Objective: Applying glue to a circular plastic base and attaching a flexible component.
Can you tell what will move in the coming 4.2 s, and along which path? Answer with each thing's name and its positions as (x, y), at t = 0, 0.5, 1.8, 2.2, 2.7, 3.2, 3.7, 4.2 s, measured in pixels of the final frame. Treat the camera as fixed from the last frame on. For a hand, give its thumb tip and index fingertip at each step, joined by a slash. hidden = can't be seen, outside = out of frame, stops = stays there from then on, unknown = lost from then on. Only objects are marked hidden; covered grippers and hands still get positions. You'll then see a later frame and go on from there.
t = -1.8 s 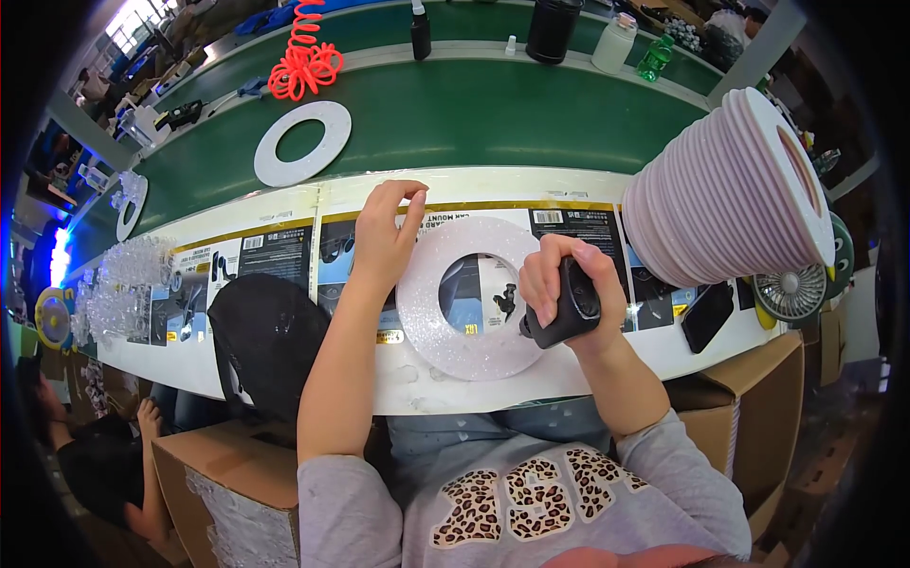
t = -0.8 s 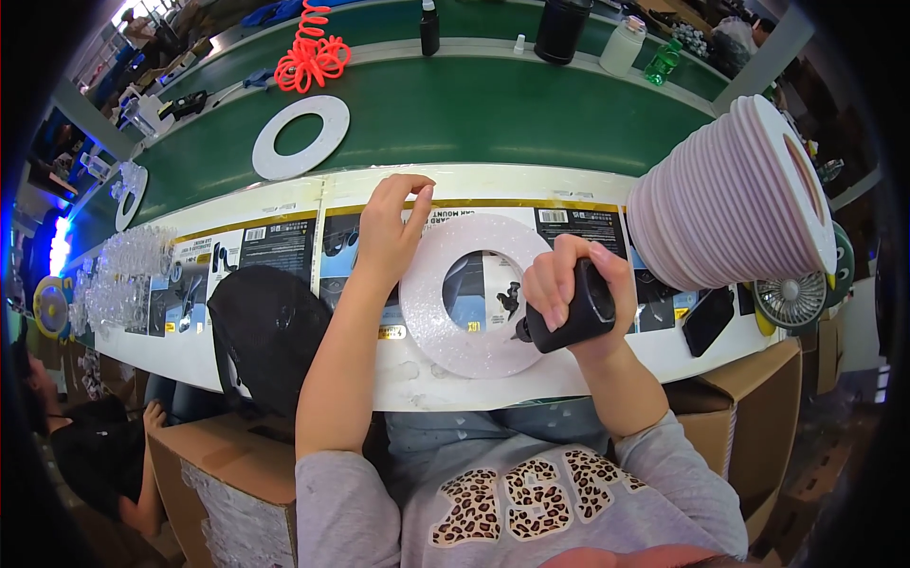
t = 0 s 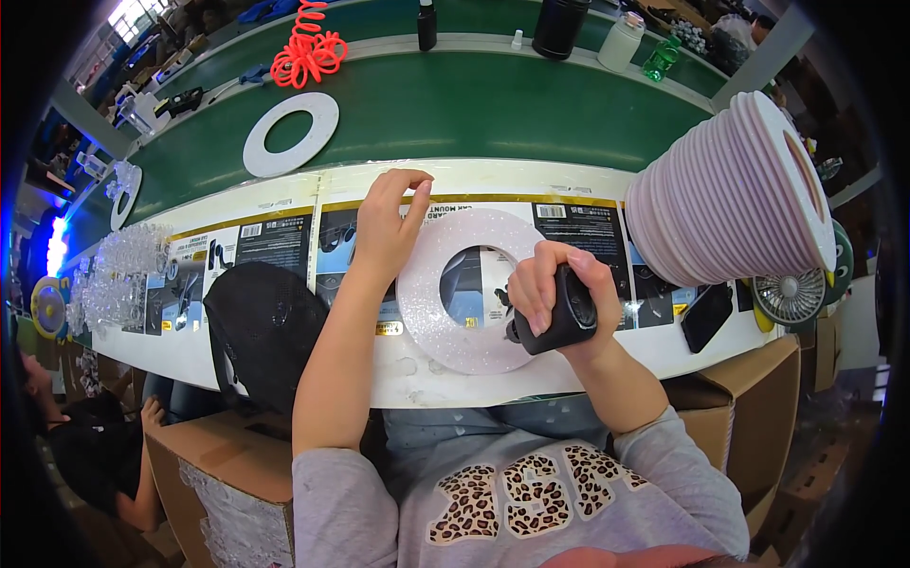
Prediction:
black glue bottle: (557, 312) (562, 308) (556, 334) (598, 322) (605, 340) (600, 337) (632, 301) (615, 260)
right hand: (578, 249)/(556, 303) (581, 243)/(559, 296) (548, 272)/(540, 336) (622, 252)/(599, 316) (648, 282)/(617, 327) (644, 283)/(610, 328) (671, 246)/(654, 275) (659, 242)/(635, 241)

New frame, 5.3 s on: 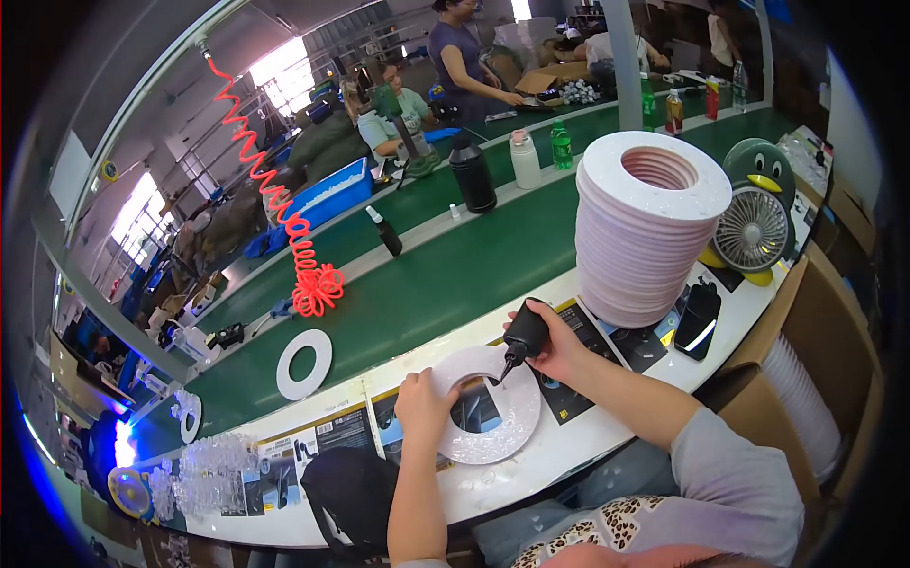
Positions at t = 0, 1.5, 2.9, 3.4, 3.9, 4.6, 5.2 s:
black glue bottle: (526, 334) (525, 376) (517, 386) (518, 385) (521, 382) (516, 399) (516, 402)
white plastic ring: (481, 405) (467, 394) hidden (467, 393) (466, 393) (466, 392) hidden
right hand: (530, 296)/(517, 306) (517, 386)/(510, 361) (508, 392)/(502, 379) (506, 391)/(502, 379) (510, 389)/(505, 377) (506, 409)/(499, 396) (509, 412)/(500, 400)

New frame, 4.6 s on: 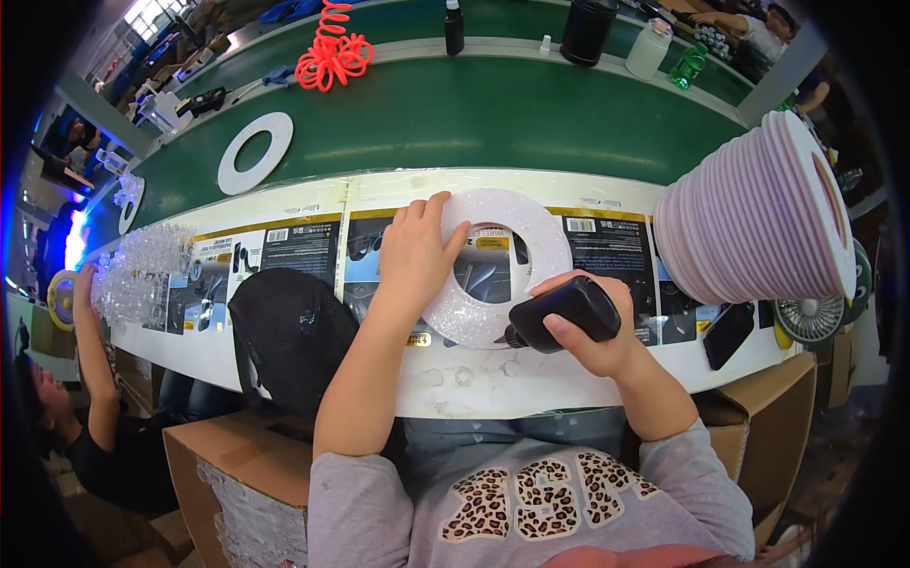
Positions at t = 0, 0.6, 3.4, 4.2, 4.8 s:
black glue bottle: (562, 315) (556, 317) (539, 306) (549, 311) (534, 325)
right hand: (544, 323)/(540, 298) (543, 325)/(535, 301) (523, 316)/(525, 288) (534, 320)/(535, 291) (518, 340)/(517, 310)

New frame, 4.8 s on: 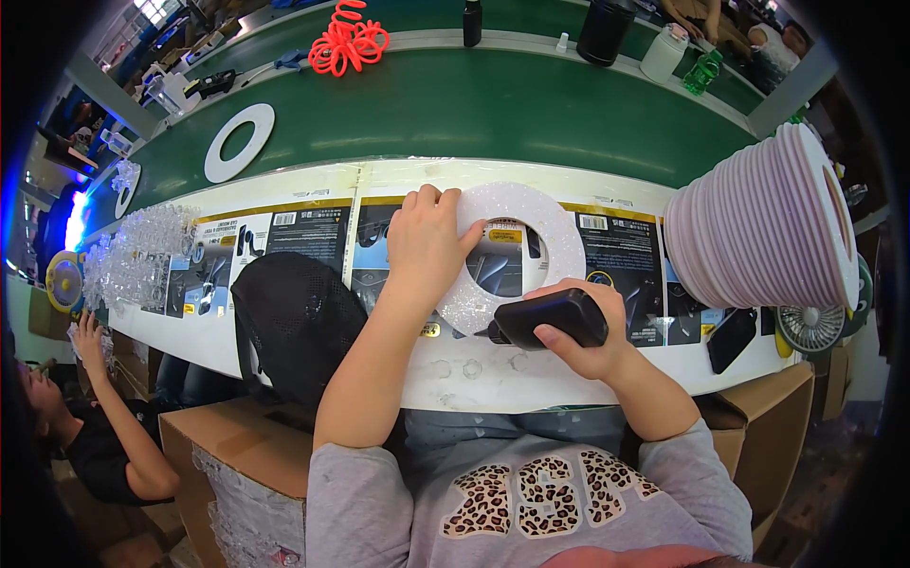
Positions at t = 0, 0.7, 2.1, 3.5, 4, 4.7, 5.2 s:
black glue bottle: (547, 319) (548, 318) (619, 198) (620, 205) (613, 209) (636, 211) (613, 222)
white plastic ring: (506, 260) hidden (515, 265) (511, 92) stops
white plastic ring: hidden hidden hidden (492, 257) (499, 256) (527, 289) (527, 303)
right hand: (531, 333)/(531, 304) (530, 332)/(531, 303) (643, 187)/(619, 193) (643, 188)/(620, 195) (639, 188)/(622, 192) (653, 193)/(642, 199) (607, 214)/(606, 210)

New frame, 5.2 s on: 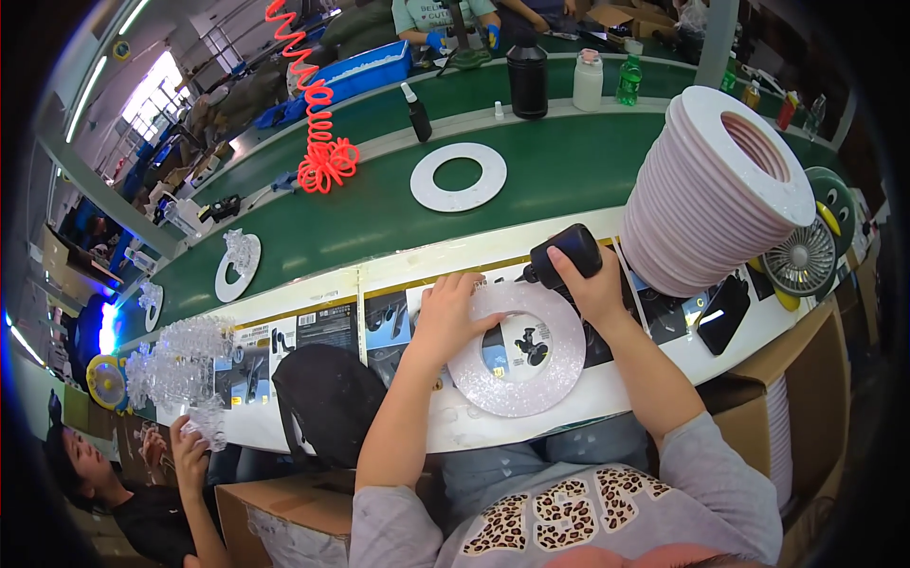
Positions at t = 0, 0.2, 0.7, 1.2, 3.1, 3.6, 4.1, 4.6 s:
black glue bottle: (563, 257) (561, 259) (558, 258) hidden (561, 265) (564, 263) (535, 284) (535, 285)
left hand: (499, 318)/(480, 283) (496, 310)/(480, 279) (483, 294)/(474, 279) (481, 293)/(472, 281) (473, 290)/(469, 285) stops

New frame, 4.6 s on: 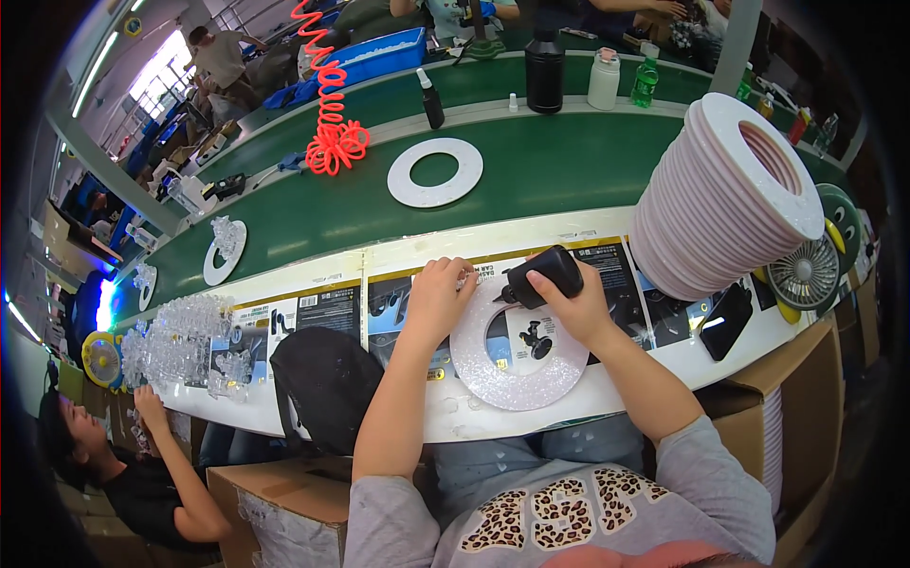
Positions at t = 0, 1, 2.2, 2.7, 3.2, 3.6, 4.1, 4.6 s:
black glue bottle: (543, 278) hidden (562, 241) (566, 237) (569, 237) stops
left hand: (475, 280)/(469, 274) (474, 278)/(467, 273) (490, 319)/(460, 298) (496, 319)/(473, 290) stops

